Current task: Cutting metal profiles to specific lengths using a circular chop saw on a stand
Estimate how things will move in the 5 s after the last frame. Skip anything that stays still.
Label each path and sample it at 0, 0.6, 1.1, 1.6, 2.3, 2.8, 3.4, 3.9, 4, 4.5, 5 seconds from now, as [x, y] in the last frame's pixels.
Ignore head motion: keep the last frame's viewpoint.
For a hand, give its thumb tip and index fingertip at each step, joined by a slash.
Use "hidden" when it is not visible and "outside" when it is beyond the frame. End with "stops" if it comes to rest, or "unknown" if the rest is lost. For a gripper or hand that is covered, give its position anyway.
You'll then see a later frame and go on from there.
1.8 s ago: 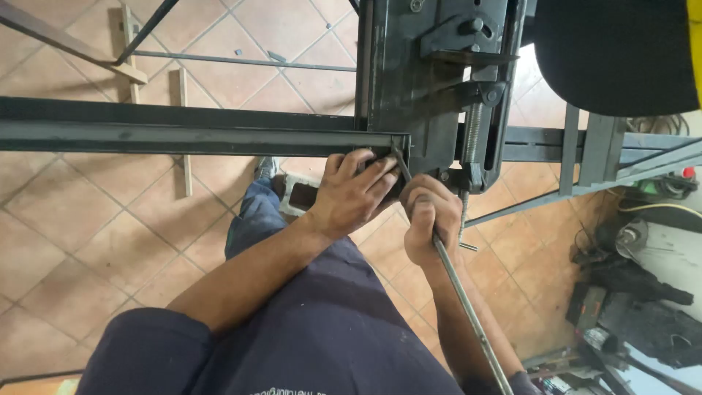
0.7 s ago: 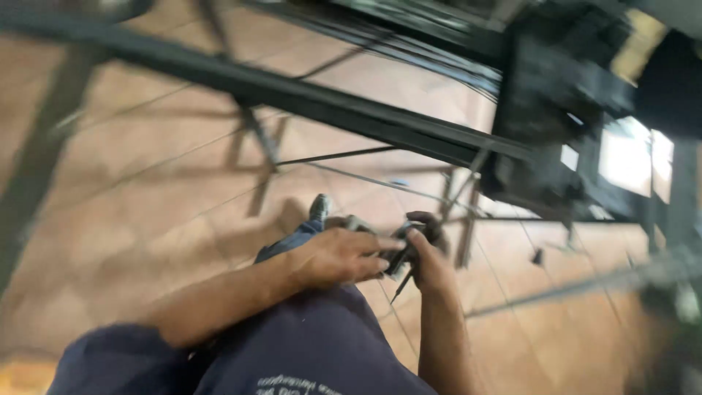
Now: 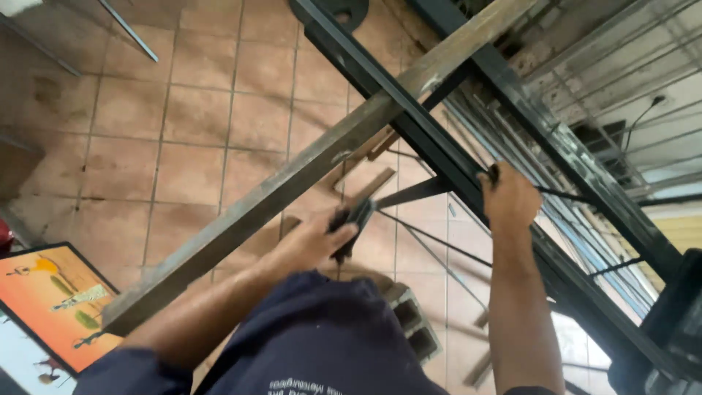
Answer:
pointed steel scriber rod: [490, 172] [557, 237] [543, 180] [481, 175] [456, 127] [442, 106] [440, 112] stops
short angle iron piece: [353, 228] [420, 164] [363, 75] [370, 87] [376, 82] stops
long angle iron bar: [477, 181] [480, 194] [488, 178] [487, 199] [499, 227] stops
left hand: [355, 231]/[353, 227] [420, 165]/[411, 170] [365, 79]/[353, 83] [370, 94]/[358, 92] [379, 88]/[379, 75] stops
right hand: [481, 176]/[496, 174] [572, 258]/[579, 269] [542, 196]/[546, 187] [488, 185]/[497, 185] [425, 106]/[421, 96] [407, 72]/[406, 67] stops

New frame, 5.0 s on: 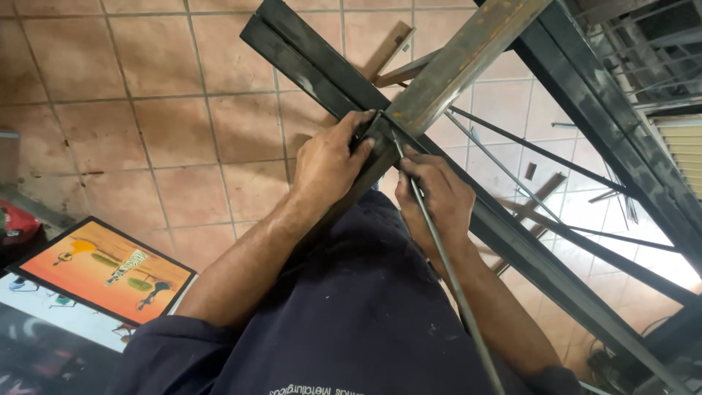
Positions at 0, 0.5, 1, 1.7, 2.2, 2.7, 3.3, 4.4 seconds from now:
pointed steel scriber rod: [448, 263] [458, 267] [456, 276] [437, 284] [529, 333] outside outside outside
short angle iron piece: [365, 129] [366, 131] [366, 130] [367, 132] [417, 230] outside outside outside
long angle iron bar: [524, 249] [524, 249] [524, 249] [524, 249] [524, 249] [524, 249] [578, 272] [639, 195]
left hand: [370, 143]/[370, 118] [371, 144]/[370, 117] [372, 145]/[372, 116] [373, 146]/[371, 115] [419, 242]/[421, 205] outside [591, 284]/[569, 257] outside
right hand: [401, 168]/[400, 165] [404, 170]/[403, 165] [399, 182]/[399, 175] [394, 182]/[395, 177] [468, 260]/[456, 252] [546, 391]/[549, 390] outside outside

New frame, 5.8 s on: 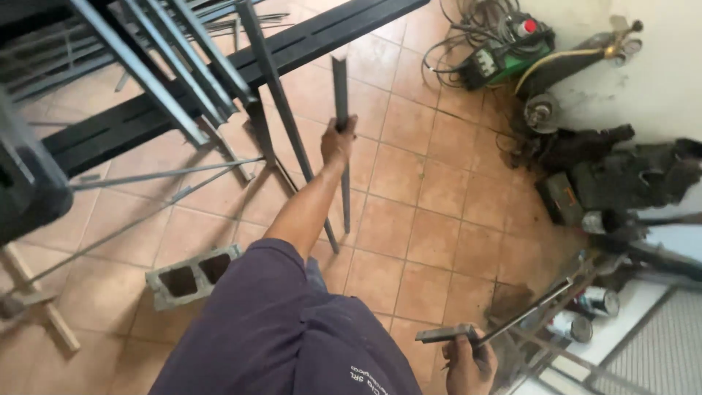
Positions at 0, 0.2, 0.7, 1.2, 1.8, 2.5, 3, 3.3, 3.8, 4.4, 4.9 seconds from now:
pointed steel scriber rod: [516, 318] [500, 278] [311, 352] outside outside outside outside outside outside outside outside
short angle iron piece: [444, 334] [440, 314] outside outside outside outside outside outside outside outside outside
long angle iron bar: [343, 137] [342, 188] [121, 386] outside outside outside outside stops
left hand: [354, 117]/[349, 126] [355, 188]/[353, 184] outside outside outside outside outside outside outside outside outside
right hand: [462, 333]/[461, 329] [455, 307]/[448, 305] outside/[300, 373] outside outside outside outside outside outside outside outside

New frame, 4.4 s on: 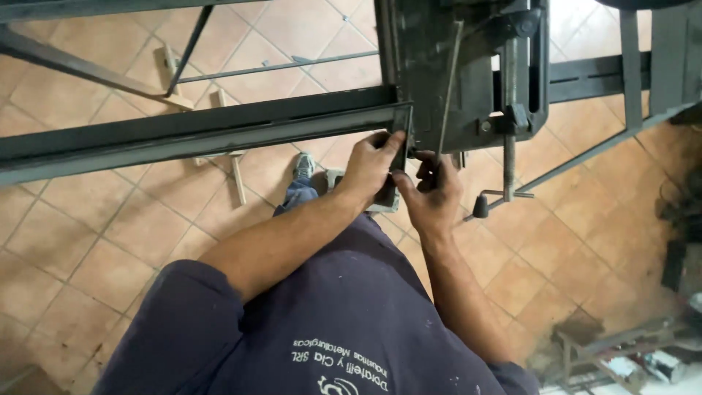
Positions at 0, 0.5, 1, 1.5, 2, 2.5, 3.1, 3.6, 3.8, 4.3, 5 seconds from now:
pointed steel scriber rod: [448, 104] [405, 123] [377, 144] [399, 124] [422, 115] [463, 192] [494, 253] [476, 239] [456, 224] [429, 222] [447, 216]
short angle iron piece: [400, 137] [407, 155] [410, 135] [407, 133] [406, 137] [406, 138] [406, 137] stops
left hand: [404, 132]/[403, 141] [403, 161]/[409, 146] [398, 119]/[406, 101] [404, 118]/[410, 89] [409, 132]/[391, 159] [410, 131]/[404, 175] [409, 135]/[407, 173] [408, 133]/[400, 167] [395, 154]/[398, 154] [397, 158]/[400, 156] [404, 137]/[401, 170]
right hand: [395, 168]/[419, 153] [413, 159]/[424, 165] [412, 163]/[428, 171] [414, 162]/[427, 174] [415, 159]/[424, 167] [439, 166]/[430, 171] [497, 238]/[445, 220] [455, 200]/[433, 207] [425, 166]/[418, 179] [395, 161]/[399, 176] [411, 151]/[411, 177]

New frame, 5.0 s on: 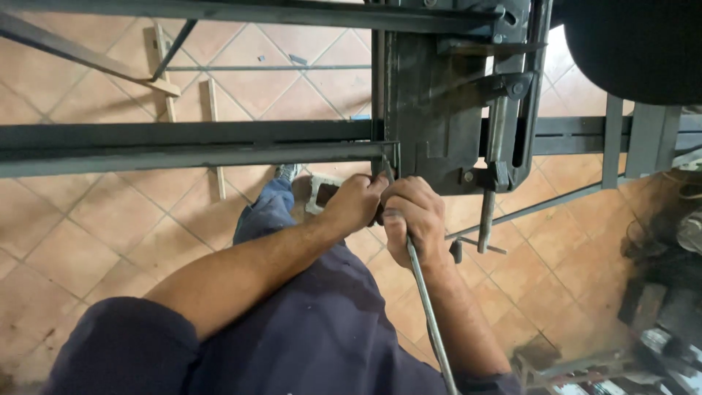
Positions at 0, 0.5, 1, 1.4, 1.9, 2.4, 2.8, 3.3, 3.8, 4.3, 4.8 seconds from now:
pointed steel scriber rod: [419, 276] [450, 312] [278, 236] [93, 148] [327, 131] outside outside outside outside outside outside
short angle iron piece: [389, 167] [386, 177] [292, 261] [133, 280] outside outside outside outside outside outside outside
long angle iron bar: [148, 160] [148, 160] [148, 160] [45, 143] [141, 118] outside outside outside stops
left hand: [388, 172]/[382, 204] [387, 173]/[385, 211] [297, 273]/[295, 278] [124, 296]/[144, 282] outside outside outside outside outside outside outside
right hand: [390, 205]/[387, 227] [429, 258]/[403, 266] [307, 235]/[296, 223] [135, 145]/[147, 144] [346, 139]/[354, 121] outside outside outside outside outside outside

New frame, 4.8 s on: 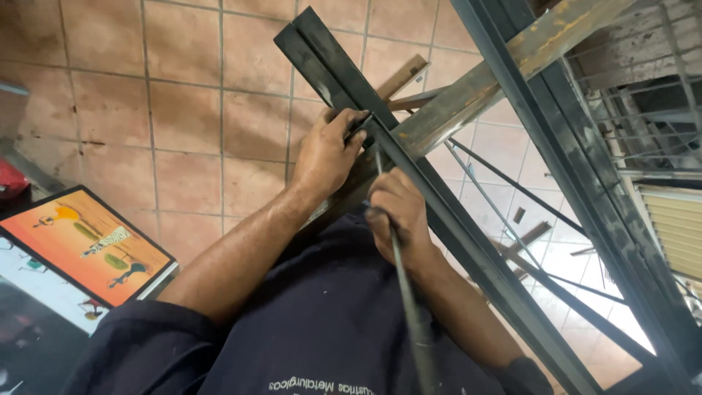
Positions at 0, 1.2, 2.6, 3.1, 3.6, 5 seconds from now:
pointed steel scriber rod: [404, 280] [422, 276] [468, 211] [585, 151] [597, 161] hidden
short angle iron piece: [356, 127] [357, 126] [341, 85] [341, 85] [341, 85] hidden
long angle iron bar: [483, 255] [483, 255] [581, 361] outside outside outside
left hand: [363, 132]/[365, 115] [363, 130]/[365, 114] [456, 195]/[456, 194] [536, 251]/[538, 243] [552, 300]/[557, 292] outside
right hand: [365, 211]/[376, 219] [386, 211]/[383, 230] [477, 231]/[481, 216] [604, 190]/[622, 179] [614, 196]/[638, 184] outside

